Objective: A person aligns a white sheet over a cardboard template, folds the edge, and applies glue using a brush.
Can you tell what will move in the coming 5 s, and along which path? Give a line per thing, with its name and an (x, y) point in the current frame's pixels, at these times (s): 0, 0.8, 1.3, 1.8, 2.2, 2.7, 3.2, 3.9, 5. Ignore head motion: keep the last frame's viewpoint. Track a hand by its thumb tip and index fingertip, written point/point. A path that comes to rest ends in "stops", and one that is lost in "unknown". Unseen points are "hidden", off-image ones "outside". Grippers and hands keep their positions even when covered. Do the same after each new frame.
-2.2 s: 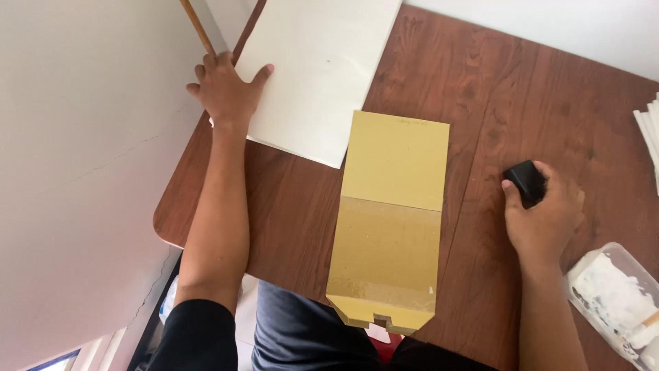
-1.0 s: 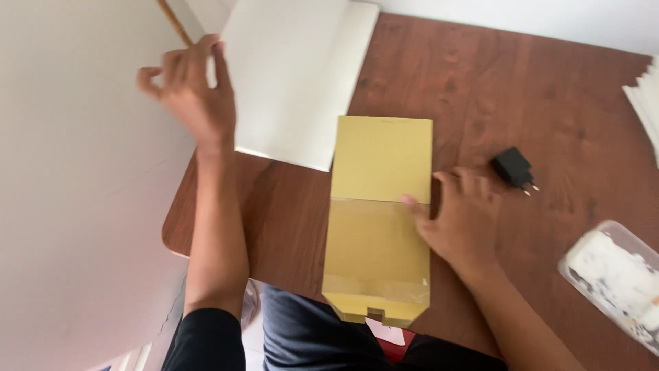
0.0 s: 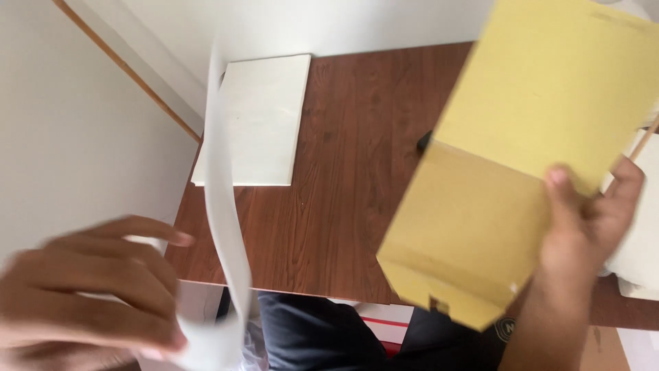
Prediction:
black plug adapter: (424, 142) (424, 142) (424, 142) (410, 125) (228, 99) (244, 113) stops
yellow cardboard template: (510, 165) outside (625, 255) (573, 238) (539, 234) (500, 248) (427, 214) (414, 205) (411, 189)
white paper sheet: (222, 206) (399, 254) (390, 231) (400, 225) (400, 225) (400, 225) (353, 246) (344, 230) (349, 224)
left hand: (156, 351)/(183, 350) (347, 170)/(344, 179) (357, 166)/(341, 162) (414, 138)/(422, 116) (239, 107)/(223, 95) (312, 209)/(311, 171) (302, 304)/(305, 250) (340, 297)/(306, 244) (298, 249)/(271, 231)
right hand: (555, 171)/(606, 161) outside/(651, 280) (619, 286)/(587, 257) (584, 312)/(547, 259) (552, 272)/(521, 251) (536, 285)/(526, 247) (483, 219)/(486, 198) (464, 205)/(467, 189) (457, 201)/(472, 187)

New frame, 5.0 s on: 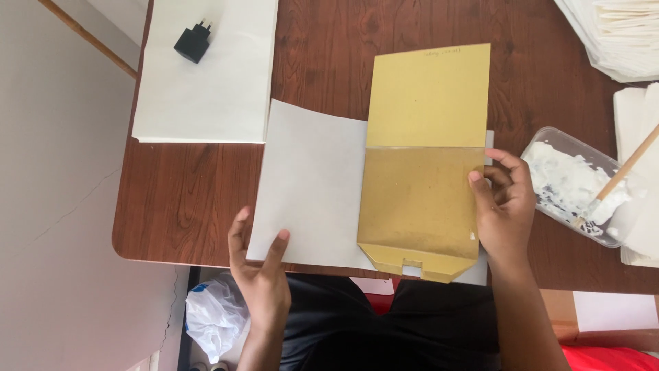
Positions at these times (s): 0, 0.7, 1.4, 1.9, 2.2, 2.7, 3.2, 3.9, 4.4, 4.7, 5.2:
yellow cardboard template: (424, 160) (403, 139) (414, 132) (404, 133) (417, 112) (417, 112) (417, 112) (429, 109) (437, 114) (440, 119) (415, 132)
white paper sheet: (340, 194) (334, 201) (337, 197) (333, 198) (330, 181) (403, 186) (406, 185) (403, 202) (404, 208) (399, 211) (384, 228)
left hand: (283, 232)/(248, 210) (254, 240)/(249, 245) (245, 235)/(221, 240) (247, 240)/(224, 247) (333, 253)/(320, 261) (449, 257)/(470, 255) (459, 246)/(474, 235) (366, 172)/(344, 151) (379, 152)/(348, 145) (376, 148)/(355, 149) (369, 168)/(357, 151)
right hand: (472, 172)/(488, 154) (448, 151)/(458, 131) (453, 160)/(465, 124) (445, 164)/(451, 132) (436, 206)/(424, 197) (501, 217)/(462, 200) (502, 228)/(488, 203) (460, 207)/(476, 188) (469, 209)/(485, 185) (473, 209)/(489, 185) (482, 203)/(489, 184)

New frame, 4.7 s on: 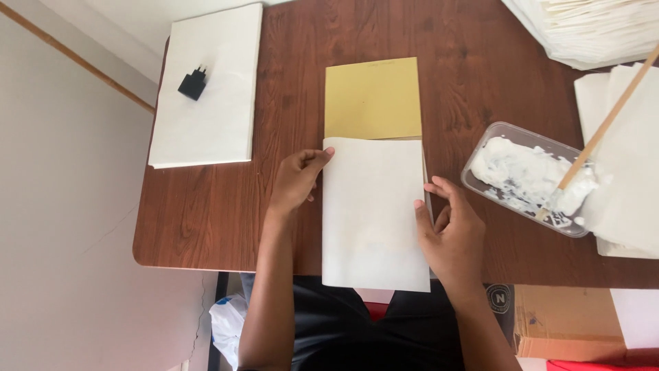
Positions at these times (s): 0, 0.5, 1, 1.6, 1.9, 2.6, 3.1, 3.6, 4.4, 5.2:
yellow cardboard template: (373, 124) (355, 137) (325, 152) (305, 162) (337, 173) (344, 188) (336, 186) (336, 188) (327, 181) (319, 189)
white paper sheet: (374, 213) (355, 231) (335, 253) (322, 257) (334, 262) (319, 269) (322, 268) (323, 269) (322, 265) (339, 274)
left hand: (333, 155)/(323, 159) (322, 173)/(319, 159) (291, 192)/(297, 191) (287, 198)/(291, 208) (307, 208)/(308, 208) (275, 199)/(254, 229) (289, 200)/(268, 227) (292, 208)/(277, 233) (282, 203)/(275, 230) (294, 219)/(292, 231)
right hand: (422, 204)/(437, 180) (426, 197)/(433, 179) (394, 201)/(388, 197) (389, 190)/(380, 177) (426, 188)/(402, 172) (420, 196)/(413, 168) (405, 191)/(391, 158) (409, 193)/(396, 162) (375, 210)/(374, 177) (380, 204)/(383, 223)

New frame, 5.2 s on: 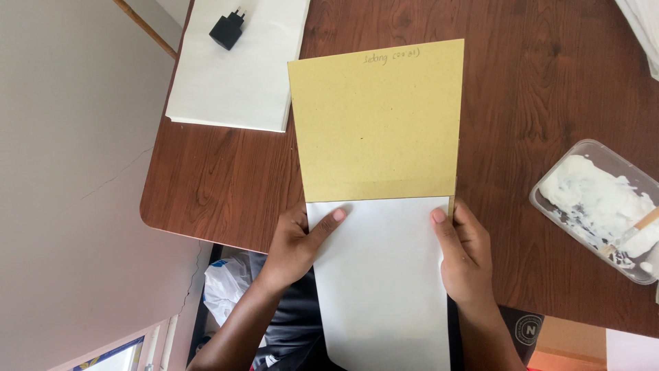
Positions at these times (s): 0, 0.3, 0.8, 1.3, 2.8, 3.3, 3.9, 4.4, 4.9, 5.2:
yellow cardboard template: (379, 185) (370, 187) (344, 135) (388, 129) (393, 127) stops
white paper sheet: (383, 282) (365, 287) (351, 256) (388, 230) (367, 231) (367, 244) (370, 240) (371, 242) (379, 233) (379, 231)
left hand: (340, 213)/(334, 225) (328, 193)/(329, 195) (313, 150)/(317, 144) (366, 146)/(362, 147) (394, 150)/(403, 150) (404, 176)/(404, 168) (406, 181)/(411, 175) (409, 198)/(417, 170) (404, 259)/(420, 156) (400, 268)/(429, 163)
right hand: (441, 214)/(439, 234) (482, 201)/(433, 187) (414, 230)/(399, 233) (450, 215)/(448, 226) (439, 193)/(445, 205) (450, 186)/(453, 205) (434, 183)/(438, 202) (429, 246)/(434, 242) (435, 302)/(445, 296) (432, 295)/(446, 280)

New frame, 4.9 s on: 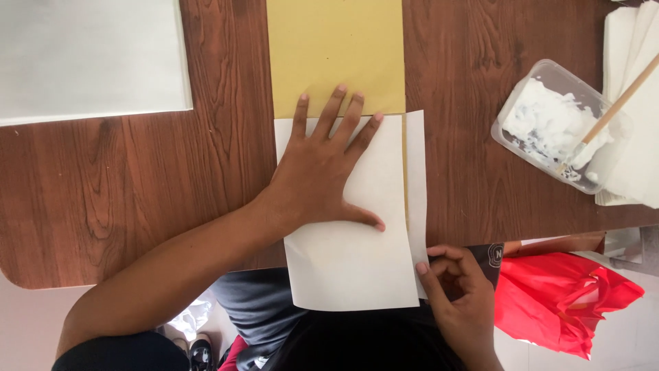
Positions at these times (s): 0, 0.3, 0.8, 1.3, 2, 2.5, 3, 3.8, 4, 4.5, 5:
yellow cardboard template: (338, 80) (338, 80) (338, 80) (338, 80) (338, 80) (338, 80) (338, 80) (338, 80) (338, 74) (321, 55) (325, 53)
white paper sheet: (348, 211) (348, 209) (345, 208) (347, 209) (349, 211) (348, 211) (348, 208) (349, 210) (350, 202) (346, 181) (341, 180)
left hand: (383, 234)/(378, 113) (381, 244)/(391, 120) (385, 244)/(394, 132) (389, 225)/(391, 128) (381, 185)/(391, 128) (364, 169)/(379, 131) (381, 191)/(393, 128) (383, 183)/(395, 123) (382, 169)/(393, 109) (389, 213)/(376, 87) (389, 212)/(376, 87)
right hand: (421, 266)/(429, 257) (416, 260)/(425, 240) (413, 235)/(420, 219) (411, 208)/(414, 204) (386, 210)/(385, 210) (413, 193)/(410, 191) (400, 196)/(405, 157) (401, 199)/(405, 167) (418, 213)/(415, 178) (411, 240)/(424, 211) (407, 239)/(399, 216)

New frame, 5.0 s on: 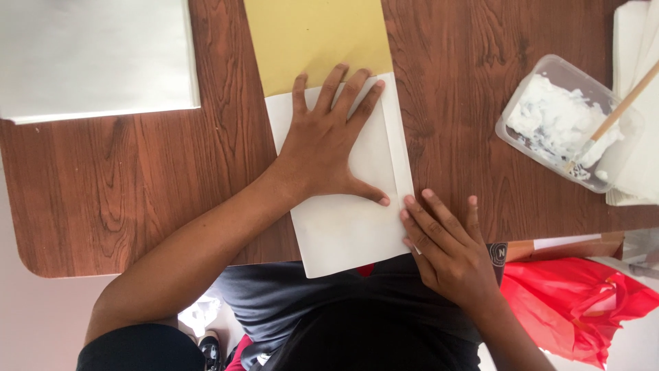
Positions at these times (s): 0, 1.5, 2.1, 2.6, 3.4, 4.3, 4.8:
white paper sheet: (343, 175) (337, 176) (340, 172) (340, 172) (349, 173) (359, 174) (360, 174)
left hand: (391, 207)/(377, 83) (384, 169)/(370, 84) (375, 150)/(371, 82) (378, 153)/(376, 80) (358, 150)/(335, 109) (377, 175)/(367, 97) (395, 162)/(387, 88)
right hand: (409, 235)/(400, 212) (388, 154)/(386, 97) (399, 125)/(390, 105) (390, 143)/(386, 110) (394, 154)/(393, 108) (417, 127)/(408, 79) (410, 130)/(402, 91)

